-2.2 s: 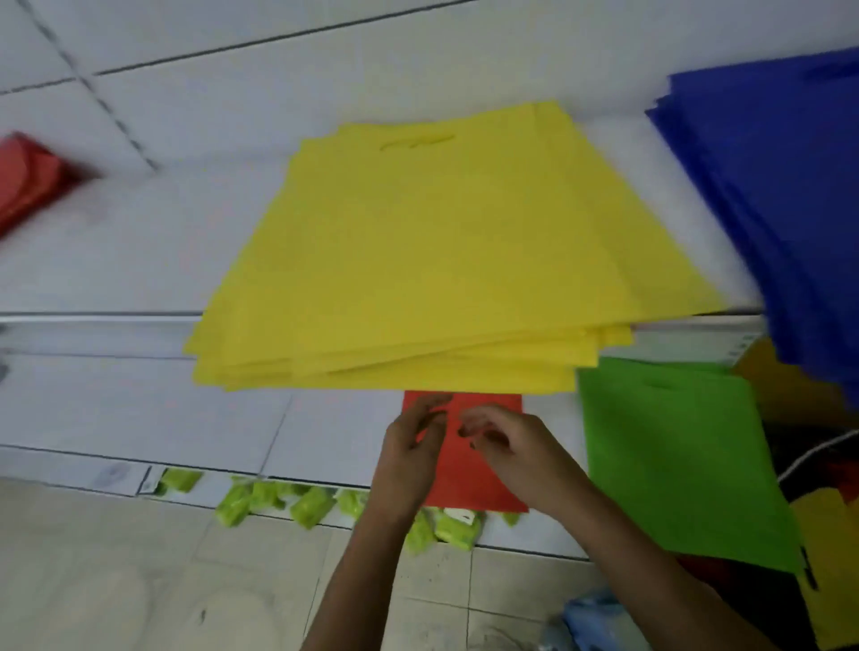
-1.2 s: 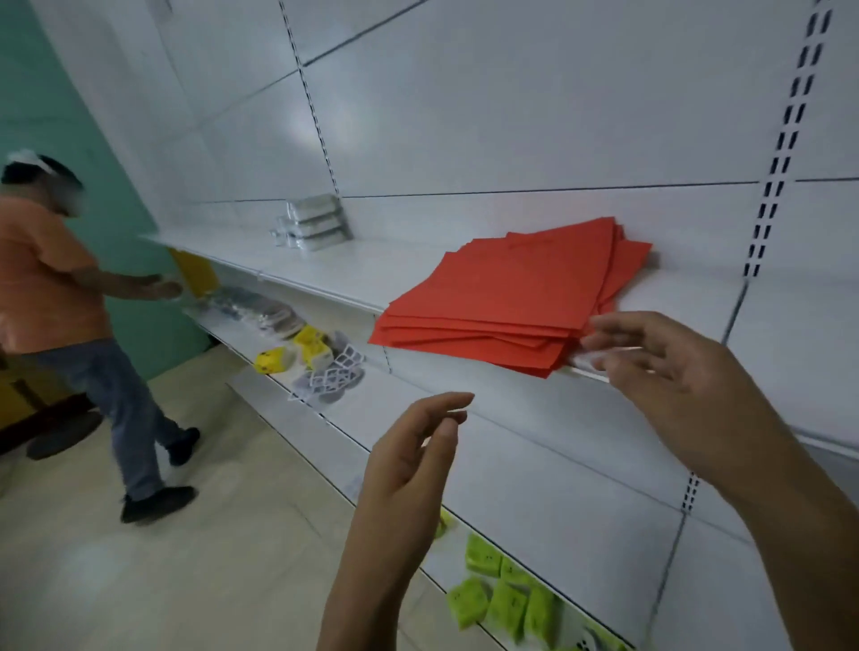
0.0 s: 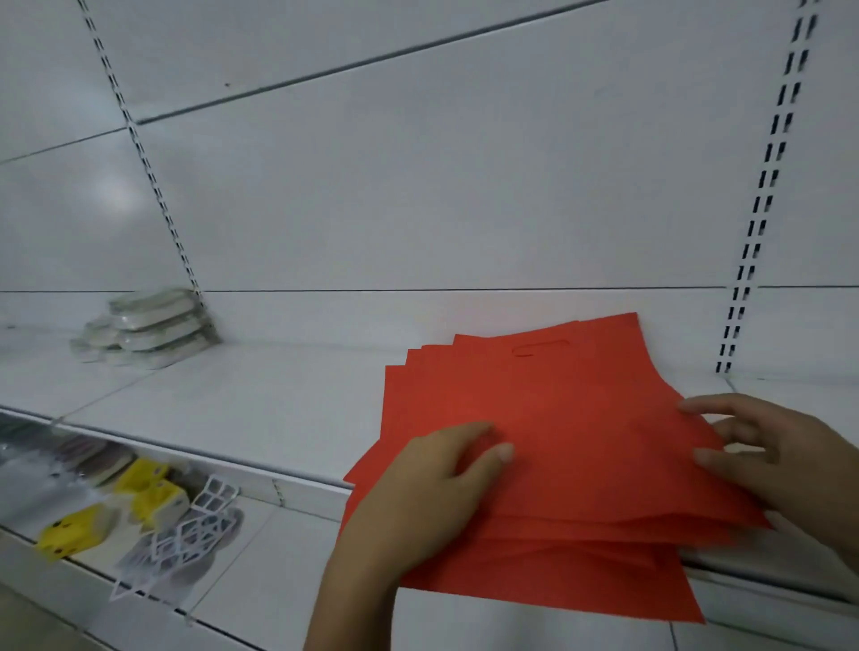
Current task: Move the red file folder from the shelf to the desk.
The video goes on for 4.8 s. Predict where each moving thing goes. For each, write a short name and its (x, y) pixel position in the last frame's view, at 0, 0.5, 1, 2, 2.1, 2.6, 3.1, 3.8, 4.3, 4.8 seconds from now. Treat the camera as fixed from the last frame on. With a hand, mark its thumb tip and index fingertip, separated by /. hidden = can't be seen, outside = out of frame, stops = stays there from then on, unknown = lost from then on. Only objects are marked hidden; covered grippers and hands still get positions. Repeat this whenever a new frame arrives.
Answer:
red die-cut handle bags (bunch): (550, 427) (569, 427) (553, 437) (559, 450) (592, 469) outside hidden hidden outside outside
left hand: (507, 442)/(494, 413) (497, 440)/(479, 417) (442, 398)/(438, 375) (463, 450)/(489, 422) (498, 483)/(528, 448) outside unknown
right hand: (699, 481)/(673, 418) (680, 455)/(667, 421) (652, 457)/(646, 441) (686, 491)/(654, 408) (740, 538)/(707, 437) unknown

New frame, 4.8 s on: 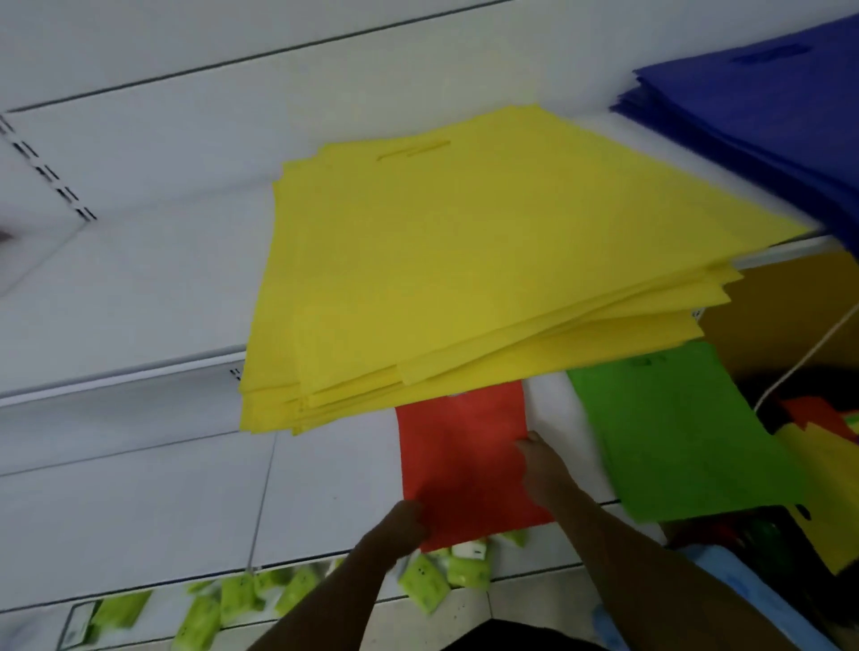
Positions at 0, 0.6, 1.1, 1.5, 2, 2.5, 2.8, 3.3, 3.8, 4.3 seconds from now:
red die-cut handle bags (bunch): (467, 459) (388, 444) stops
left hand: (430, 532)/(428, 519) (257, 500)/(271, 473) outside outside outside outside outside outside outside outside
right hand: (529, 468)/(512, 441) (334, 482)/(303, 481) outside outside outside outside outside outside outside outside

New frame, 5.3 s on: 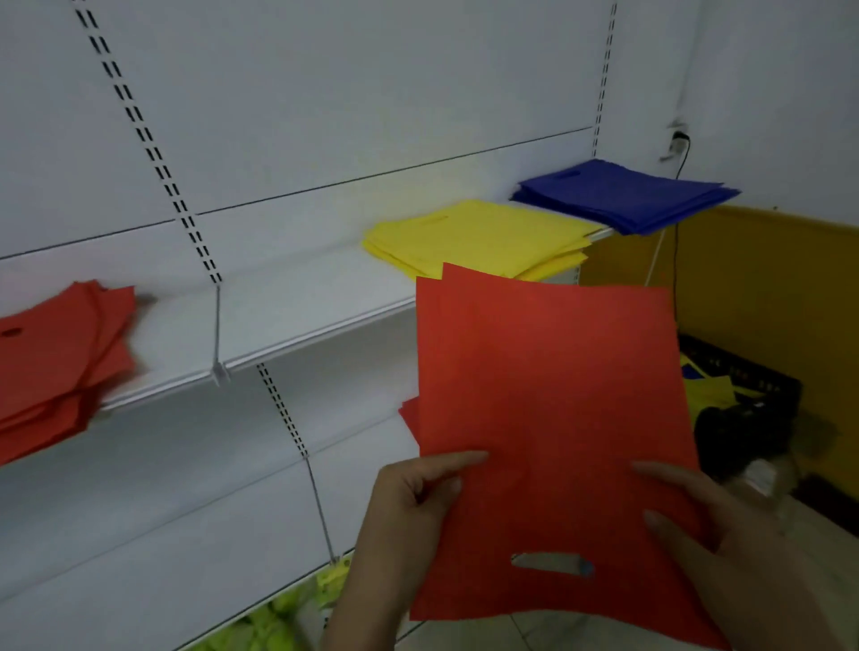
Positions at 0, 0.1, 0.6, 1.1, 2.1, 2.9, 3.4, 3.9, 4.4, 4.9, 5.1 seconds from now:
red die-cut handle bags (bunch): (557, 450) (585, 456) (556, 436) (495, 422) (460, 415) stops
red die-cut handle bags (bunch): (47, 352) (47, 352) (47, 352) (47, 352) (47, 352) (47, 352) (47, 352) outside outside outside outside
left hand: (461, 482)/(494, 461) (490, 484)/(525, 463) (502, 450)/(519, 428) (473, 454)/(481, 452) (452, 444)/(447, 435) outside/(20, 536) outside outside outside outside outside
right hand: (634, 510)/(626, 464) (654, 519)/(647, 480) (631, 489)/(603, 451) (554, 442)/(537, 432) (505, 414)/(494, 407) (207, 409)/(173, 382) (60, 329)/(63, 324) (84, 335)/(76, 327) (49, 337)/(97, 314) (129, 346)/(96, 319) (129, 347)/(95, 326)

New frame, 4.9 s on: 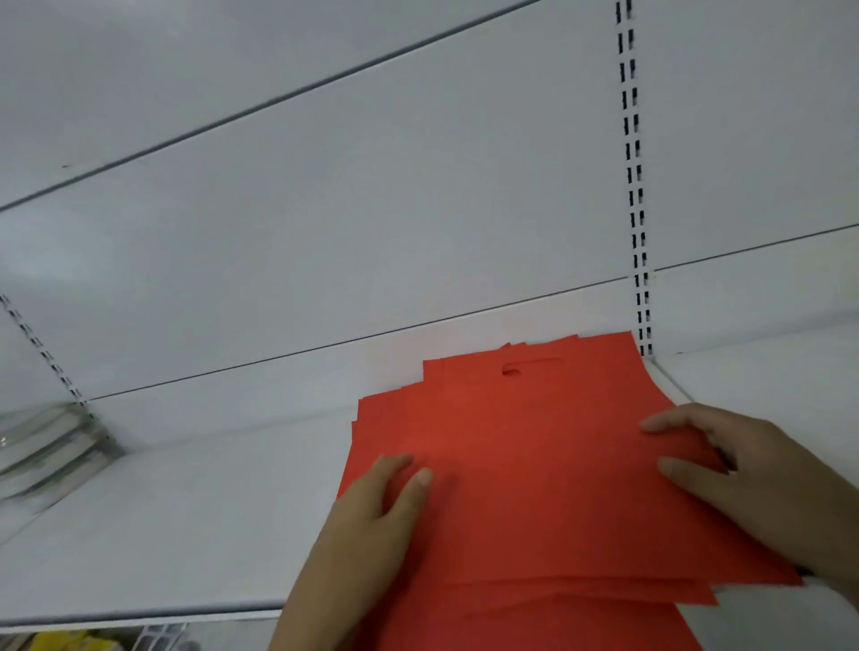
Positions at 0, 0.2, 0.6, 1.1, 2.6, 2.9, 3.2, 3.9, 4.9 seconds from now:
red die-cut handle bags (bunch): (544, 470) (543, 475) (517, 493) (428, 495) (450, 466) (463, 482) (825, 587) hidden outside
left hand: (426, 465)/(425, 443) (386, 461)/(400, 442) (400, 484)/(410, 459) (301, 511)/(311, 500) (340, 503)/(360, 461) (378, 533)/(400, 509) (600, 598)/(659, 587) unknown
right hand: (652, 470)/(633, 429) (654, 472)/(631, 439) (612, 474)/(587, 433) (547, 480)/(519, 430) (564, 447)/(525, 410) (638, 506)/(585, 468) outside unknown

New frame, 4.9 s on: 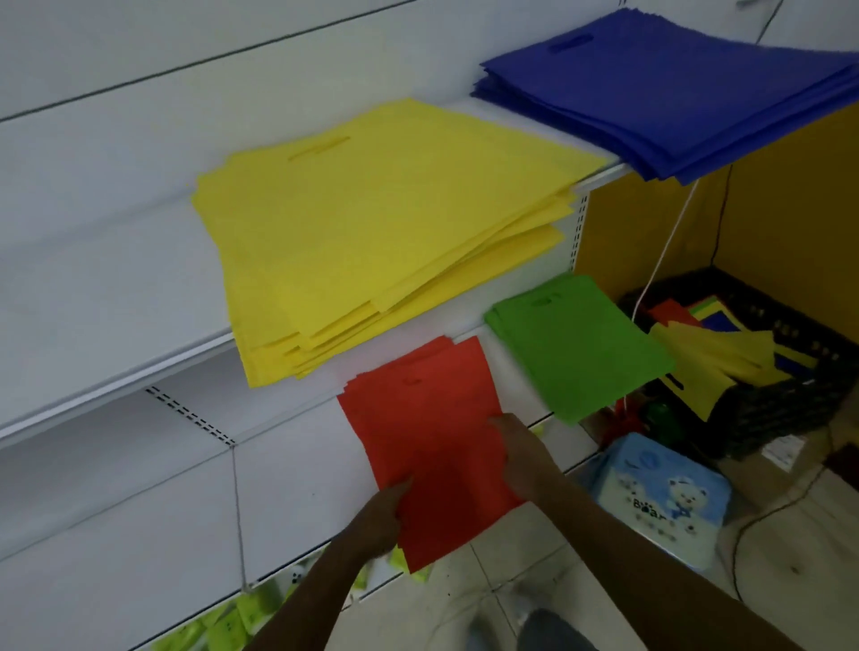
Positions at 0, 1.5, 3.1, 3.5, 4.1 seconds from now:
red die-cut handle bags (bunch): (443, 446) (387, 416) stops
left hand: (400, 511)/(412, 475) (220, 541)/(213, 500) unknown
right hand: (498, 452)/(493, 432) (310, 508)/(292, 511) unknown

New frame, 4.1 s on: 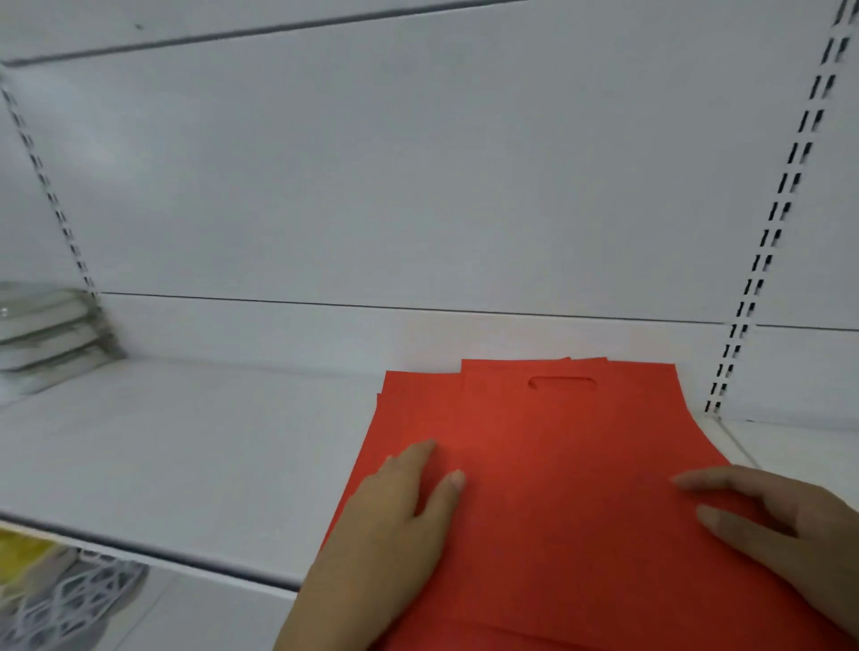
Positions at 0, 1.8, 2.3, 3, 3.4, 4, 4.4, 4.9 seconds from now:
red die-cut handle bags (bunch): (557, 510) hidden hidden hidden hidden outside outside outside

